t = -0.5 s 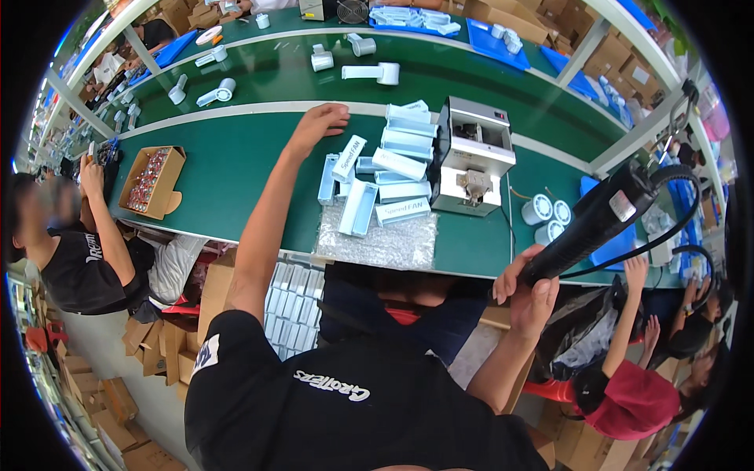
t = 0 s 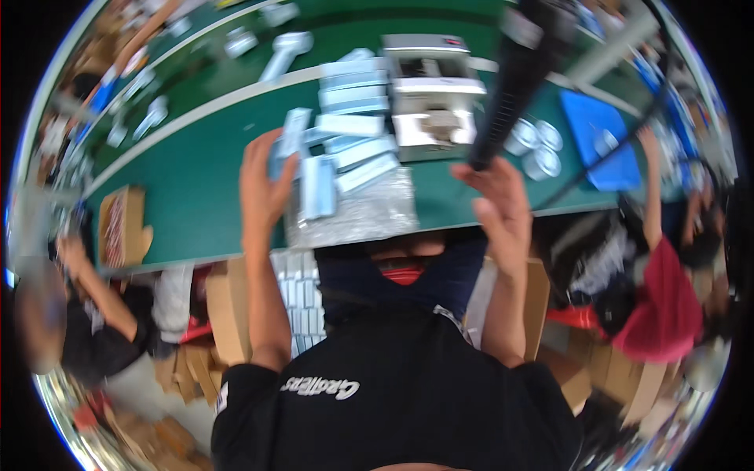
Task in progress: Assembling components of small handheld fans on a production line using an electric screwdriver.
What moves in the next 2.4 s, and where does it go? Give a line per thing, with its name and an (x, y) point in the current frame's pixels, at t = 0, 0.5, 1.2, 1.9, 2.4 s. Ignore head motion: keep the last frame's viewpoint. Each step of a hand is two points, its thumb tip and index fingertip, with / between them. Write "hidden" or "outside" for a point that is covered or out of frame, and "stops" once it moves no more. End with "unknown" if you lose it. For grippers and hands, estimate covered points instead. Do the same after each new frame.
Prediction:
black electric screwdriver: (516, 77) (412, 25) stops
light blue fan handle shell: (292, 135) (243, 117) (375, 192) (349, 180) (365, 187)
light blue cylindrical fan head with wires: (542, 164) (542, 164) (574, 223) (420, 247) (423, 238)
left hand: (288, 157)/(279, 132) (243, 146)/(235, 126) (391, 222)/(391, 181) (358, 181)/(368, 167) (378, 192)/(384, 175)
right hand: (471, 199)/(483, 151) (583, 203)/(573, 192) (583, 246)/(577, 204) (439, 272)/(423, 208) (442, 262)/(430, 199)

